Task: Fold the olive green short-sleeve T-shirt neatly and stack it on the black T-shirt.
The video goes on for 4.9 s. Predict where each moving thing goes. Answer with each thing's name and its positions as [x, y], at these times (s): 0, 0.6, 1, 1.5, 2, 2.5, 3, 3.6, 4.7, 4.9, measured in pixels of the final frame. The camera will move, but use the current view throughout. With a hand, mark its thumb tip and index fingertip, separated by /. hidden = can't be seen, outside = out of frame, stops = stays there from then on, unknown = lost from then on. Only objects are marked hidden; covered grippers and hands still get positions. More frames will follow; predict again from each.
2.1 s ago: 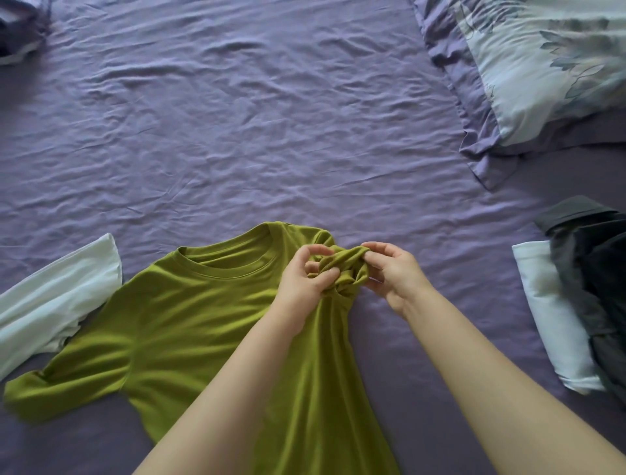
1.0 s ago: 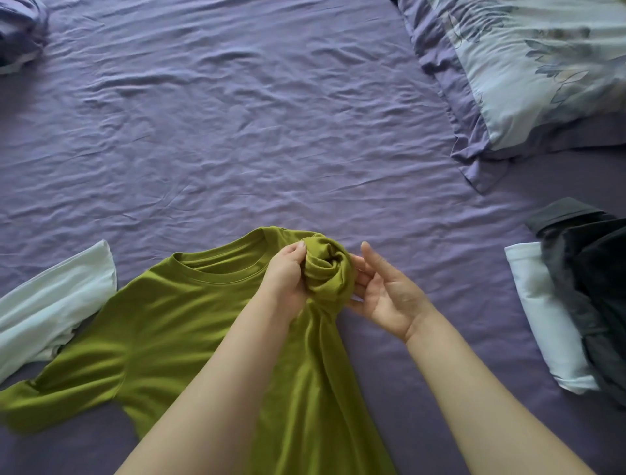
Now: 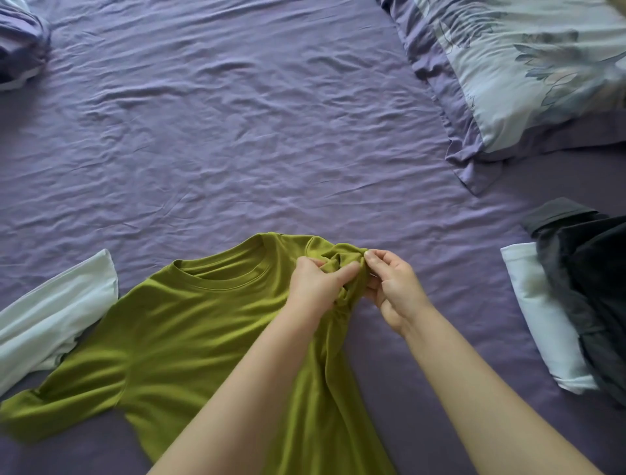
olive green short-sleeve T-shirt: [256, 384] [256, 385] [258, 385] [260, 380] [271, 379] [268, 372] [257, 361] [268, 344] [266, 373] [258, 374]
left hand: [357, 258]/[329, 264] [331, 240]/[345, 236] [367, 232]/[351, 212] [352, 211]/[362, 200] [364, 214]/[381, 205] [333, 258]/[353, 251] [272, 239]/[273, 231] [259, 205]/[259, 203] [319, 292]/[312, 252] [293, 345]/[283, 308]
right hand: [363, 253]/[358, 256] [348, 259]/[352, 255] [374, 219]/[368, 228] [386, 222]/[388, 216] [424, 263]/[424, 250] [430, 275]/[422, 263] [397, 249]/[400, 245] [409, 236]/[421, 224] [369, 294]/[370, 267] [325, 339]/[323, 306]

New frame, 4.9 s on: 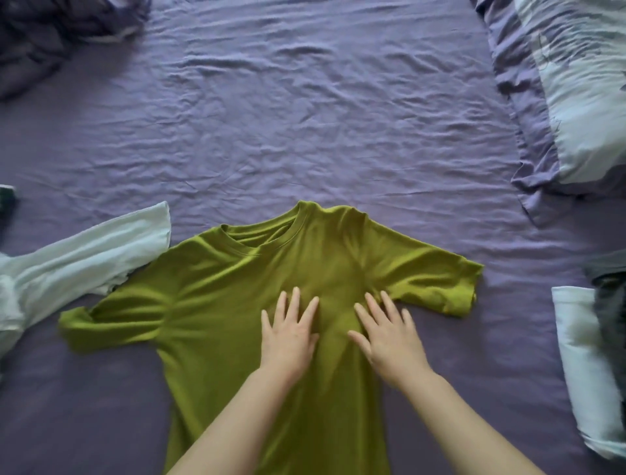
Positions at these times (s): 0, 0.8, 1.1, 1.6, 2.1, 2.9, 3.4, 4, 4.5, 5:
olive green short-sleeve T-shirt: [279, 348] [262, 376] [257, 386] [238, 434] [255, 422] outside outside [249, 438] [263, 402] [263, 402]
left hand: [316, 329]/[314, 292] [178, 472]/[173, 423] outside outside outside outside outside outside outside outside/[178, 457]
right hand: [348, 332]/[353, 300] outside/[249, 436] outside/[251, 472] outside outside outside outside outside outside [286, 454]/[287, 435]

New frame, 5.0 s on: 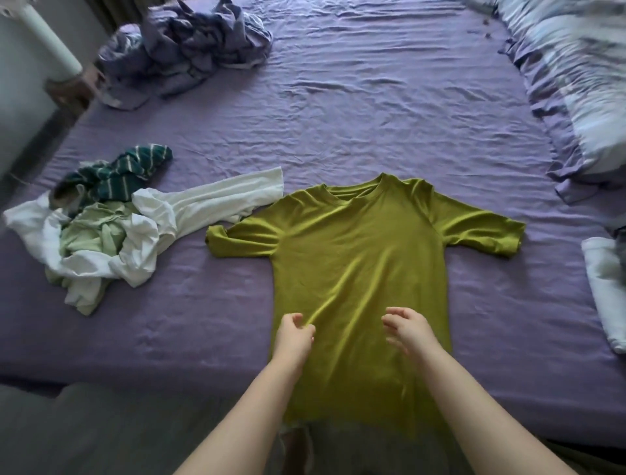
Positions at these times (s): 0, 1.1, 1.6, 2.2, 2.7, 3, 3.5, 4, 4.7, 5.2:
olive green short-sleeve T-shirt: [360, 292] [350, 259] [353, 259] [347, 257] [359, 266] [362, 268] stops
left hand: [309, 326]/[302, 315] [285, 180]/[282, 182] [247, 217]/[240, 215] [231, 213]/[224, 224] [289, 215]/[294, 220] [280, 204]/[290, 201] [295, 207]/[295, 207] [317, 221]/[314, 218] [326, 250]/[323, 219] [340, 238]/[336, 209]
right hand: [383, 317]/[381, 310] [316, 176]/[313, 169] [277, 222]/[283, 206] [267, 242]/[273, 214] [327, 209]/[321, 221] [328, 228]/[336, 219] [332, 219]/[335, 221] [338, 215]/[337, 216] [337, 207]/[344, 201] [359, 218]/[361, 213]

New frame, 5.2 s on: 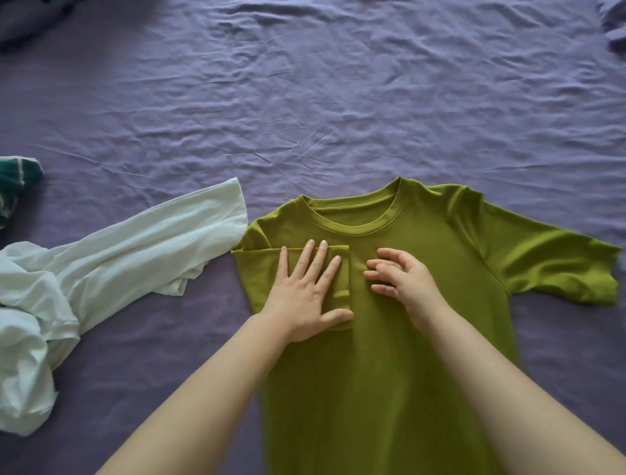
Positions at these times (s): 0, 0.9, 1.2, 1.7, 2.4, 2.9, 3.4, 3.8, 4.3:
olive green short-sleeve T-shirt: [386, 331] [357, 340] [362, 340] [363, 334] [372, 350] [372, 350] [379, 360] [371, 297] [365, 294]
left hand: [353, 309]/[338, 250] [501, 290]/[483, 223] [512, 254]/[487, 219] [442, 243]/[448, 244] [408, 385]/[406, 340] outside/[338, 428] outside/[273, 431] [268, 338]/[253, 299] [375, 445]/[365, 389]
right hand: [377, 265]/[376, 251] [559, 270]/[625, 251] [558, 255]/[588, 227] [507, 294]/[501, 267] [437, 377]/[436, 330] [469, 470]/[456, 423] [510, 458]/[521, 416] [508, 321]/[516, 288] [432, 454]/[425, 408]

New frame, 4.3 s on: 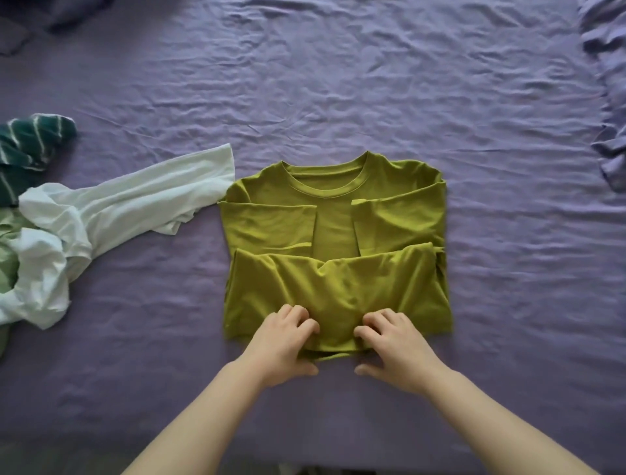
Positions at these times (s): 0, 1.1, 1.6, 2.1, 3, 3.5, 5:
olive green short-sleeve T-shirt: [335, 257] [346, 262] [341, 261] [336, 259] [321, 246] [325, 245] [351, 244]
left hand: [316, 366]/[316, 325] [273, 198]/[265, 188] [259, 179]/[251, 180] [401, 180]/[407, 142] [427, 174]/[432, 167] [423, 157]/[427, 155] [236, 276]/[230, 272]
right hand: [362, 377]/[362, 342] [382, 184]/[386, 184] [408, 180]/[409, 176] [404, 168]/[409, 154] [423, 279]/[445, 242] [449, 282]/[459, 265] [227, 191]/[227, 184]

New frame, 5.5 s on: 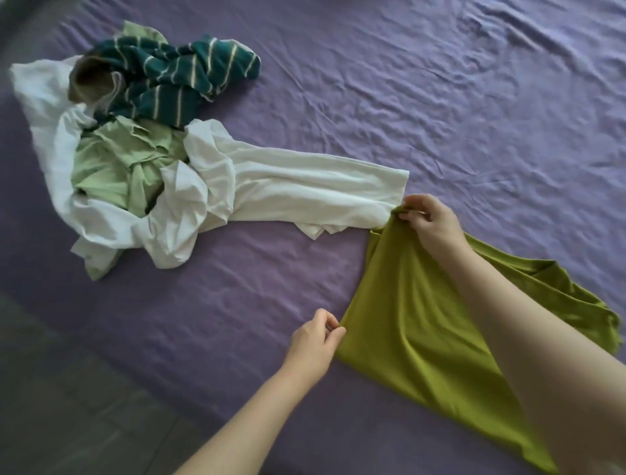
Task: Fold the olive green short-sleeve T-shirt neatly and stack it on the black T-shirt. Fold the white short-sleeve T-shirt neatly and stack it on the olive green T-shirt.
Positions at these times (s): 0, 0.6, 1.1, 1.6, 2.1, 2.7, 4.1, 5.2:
olive green short-sleeve T-shirt: [469, 328] [487, 330] [540, 360] [534, 362] [530, 360] [573, 398] outside outside
left hand: [341, 325]/[336, 328] [395, 301]/[382, 274] [489, 377]/[490, 309] [570, 450]/[600, 409] [520, 374]/[541, 357] [548, 360]/[543, 358] outside outside
right hand: [409, 216]/[401, 201] [404, 267]/[416, 245] [504, 280]/[485, 250] [621, 347]/[623, 320] [590, 353]/[599, 360] [623, 400]/outside outside outside

